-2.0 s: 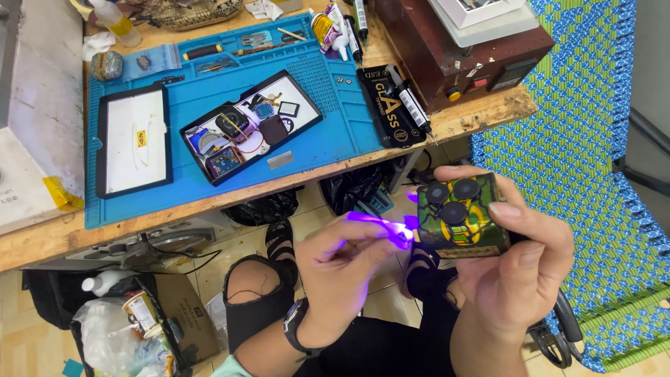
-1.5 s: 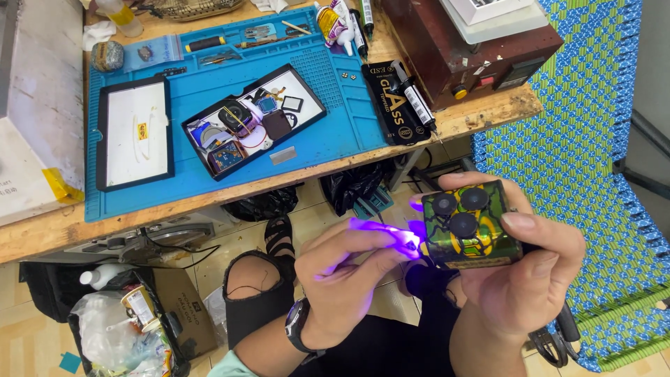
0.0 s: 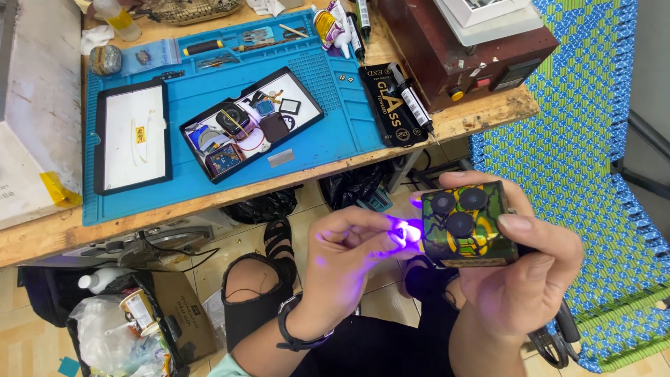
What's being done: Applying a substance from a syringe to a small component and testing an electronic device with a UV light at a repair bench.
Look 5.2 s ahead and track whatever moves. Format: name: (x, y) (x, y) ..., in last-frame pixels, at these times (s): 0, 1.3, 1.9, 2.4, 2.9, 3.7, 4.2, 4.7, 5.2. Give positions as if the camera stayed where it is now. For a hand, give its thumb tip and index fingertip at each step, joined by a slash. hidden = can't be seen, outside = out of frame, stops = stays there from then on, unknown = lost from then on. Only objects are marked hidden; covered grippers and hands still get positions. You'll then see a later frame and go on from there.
green and yellow UV lamp: (467, 225) (470, 227) (469, 229) (472, 232) (473, 234) (470, 238) (462, 236) (423, 194) (327, 130)
small round metal component: (405, 234) (409, 232) (409, 236) (410, 243) (410, 246) (408, 247) (407, 246) (344, 225) (315, 221)
left hand: (399, 244)/(395, 225) (402, 249)/(402, 222) (401, 252)/(401, 229) (408, 256)/(407, 243) (413, 259)/(412, 245) (411, 259)/(406, 245) (401, 259)/(405, 237) (341, 235)/(349, 215) (309, 225)/(322, 208)
right hand: (541, 258)/(512, 226) (542, 269)/(515, 235) (541, 273)/(515, 239) (551, 267)/(520, 240) (550, 274)/(522, 245) (540, 285)/(522, 250) (519, 273)/(508, 231) (451, 237)/(450, 155) (306, 145)/(322, 91)

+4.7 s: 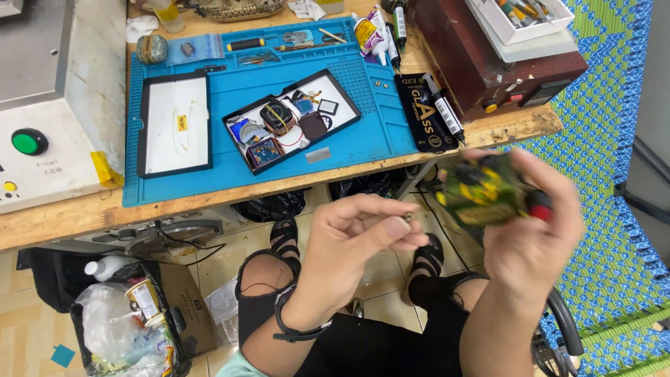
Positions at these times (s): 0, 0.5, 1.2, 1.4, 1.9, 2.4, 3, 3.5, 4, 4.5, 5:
green and yellow UV lamp: (484, 193) (375, 131) stops
small round metal component: (408, 217) (379, 212) (391, 214) (416, 225) (462, 263) (467, 275) stops
black syringe with barcode label: (444, 109) (444, 109) (450, 99) (589, 158) (600, 271) (598, 273) stops
left hand: (406, 225)/(413, 208) (375, 214)/(384, 200) (388, 216)/(399, 202) (416, 228)/(425, 216) (459, 269)/(462, 253) (465, 283)/(465, 263) stops
right hand: (530, 228)/(516, 157) (359, 143)/(378, 93) (454, 128)/(481, 85) (552, 190)/(552, 154) (579, 266)/(562, 259) (591, 300)/(563, 263) (589, 294)/(558, 259) (583, 274)/(559, 262) (580, 275)/(559, 261) (578, 290)/(559, 262) (576, 296)/(560, 261)

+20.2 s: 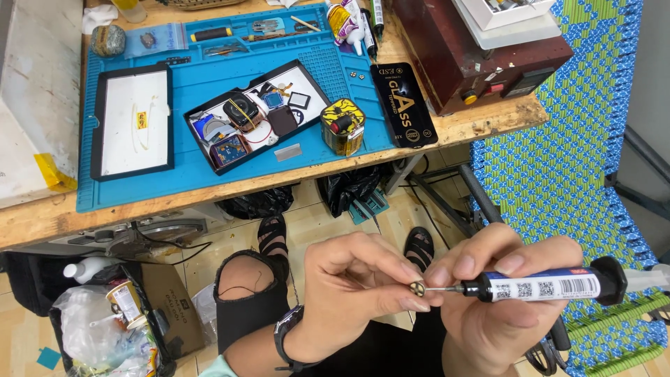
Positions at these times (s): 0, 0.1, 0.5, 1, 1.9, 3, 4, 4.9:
small round metal component: (417, 288) (417, 288) (415, 288) (416, 288) (416, 288) (416, 289) (414, 287) (320, 185)
black syringe with barcode label: (549, 285) (549, 285) (549, 286) (550, 287) (549, 288) (550, 288) (547, 287) (395, 103)
left hand: (423, 305)/(407, 278) (423, 307)/(407, 276) (423, 306)/(406, 274) (423, 304)/(406, 276) (423, 306)/(407, 274) (425, 307)/(406, 276) (421, 305)/(404, 277) (321, 191)/(318, 184)
right hand: (525, 315)/(513, 270) (525, 313)/(513, 269) (524, 318)/(510, 272) (525, 320)/(511, 270) (524, 320)/(510, 274) (525, 325)/(510, 274) (524, 318)/(509, 272) (381, 131)/(417, 130)

